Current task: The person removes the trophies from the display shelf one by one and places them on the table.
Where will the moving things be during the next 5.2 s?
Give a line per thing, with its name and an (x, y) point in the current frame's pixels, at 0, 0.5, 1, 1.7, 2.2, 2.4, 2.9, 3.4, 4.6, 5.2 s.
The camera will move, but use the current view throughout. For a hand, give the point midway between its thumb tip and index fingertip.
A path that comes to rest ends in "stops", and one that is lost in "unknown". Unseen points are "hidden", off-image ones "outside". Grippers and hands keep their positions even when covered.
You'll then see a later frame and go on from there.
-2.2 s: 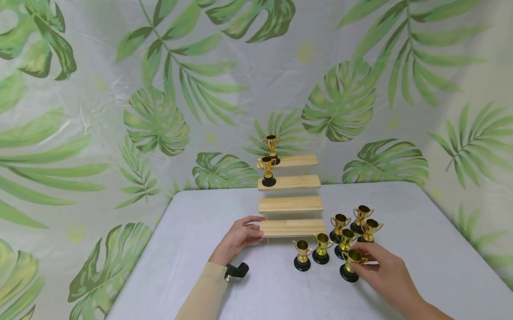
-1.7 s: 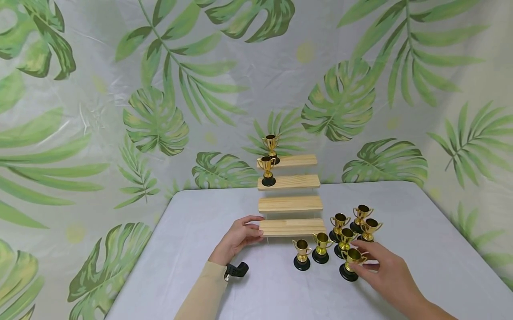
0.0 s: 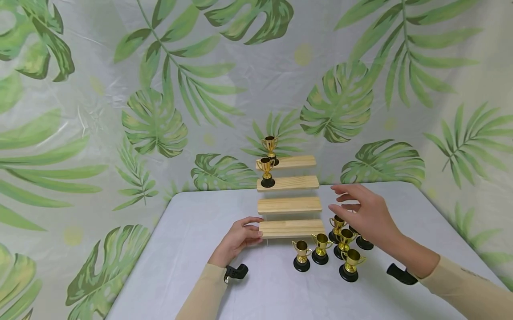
small gold trophy with black base: (267, 172) (267, 172) (267, 172) (267, 172) (267, 173) (268, 174) (271, 174) (273, 169) (301, 159) (327, 163)
right hand: (334, 199) (309, 182) (288, 167) (270, 159) (264, 164) (264, 164) (267, 163) (269, 160) (298, 149) (325, 153)

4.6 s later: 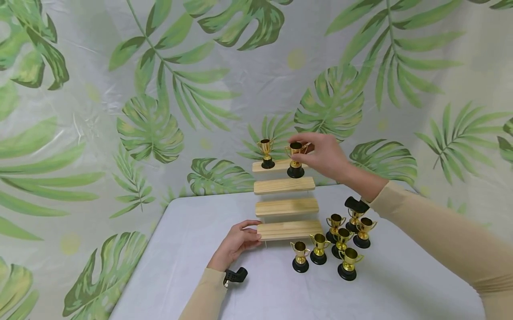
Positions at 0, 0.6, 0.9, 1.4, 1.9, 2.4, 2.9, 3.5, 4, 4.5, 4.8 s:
small gold trophy with black base: (296, 160) (321, 163) (339, 167) (359, 192) (371, 213) (372, 235) (369, 247) (365, 250) stops
right hand: (293, 151) (318, 154) (336, 158) (357, 183) (369, 204) (370, 225) (366, 237) (361, 241) (362, 241) (364, 241) (368, 239)

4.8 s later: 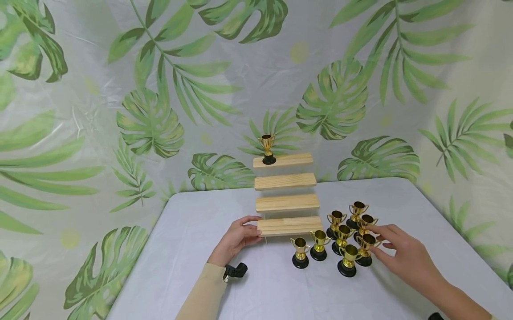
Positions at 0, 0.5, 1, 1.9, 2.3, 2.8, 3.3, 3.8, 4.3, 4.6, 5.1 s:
right hand: (369, 236) (373, 233) (369, 223) (352, 197) (339, 187) (317, 172) (300, 160) (287, 148) (274, 136) (270, 134) (268, 134)

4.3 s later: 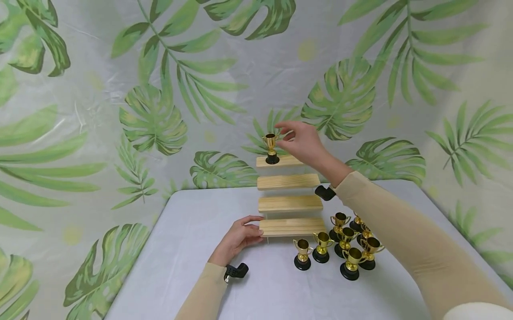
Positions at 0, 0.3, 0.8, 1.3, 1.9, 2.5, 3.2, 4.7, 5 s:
small gold trophy with black base: (272, 148) (272, 148) (272, 148) (272, 148) (273, 149) (276, 147) (295, 140) (373, 175) (385, 188)
right hand: (279, 136) (275, 133) (273, 133) (271, 139) (271, 141) (273, 139) (293, 130) (374, 165) (386, 179)

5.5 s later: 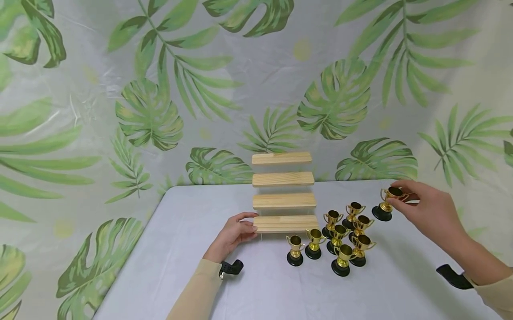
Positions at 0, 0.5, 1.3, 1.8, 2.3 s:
small gold trophy with black base: (388, 204) (391, 217) (393, 233) (387, 242) (386, 242)
right hand: (389, 195) (394, 206) (395, 223) (386, 231) (386, 231)

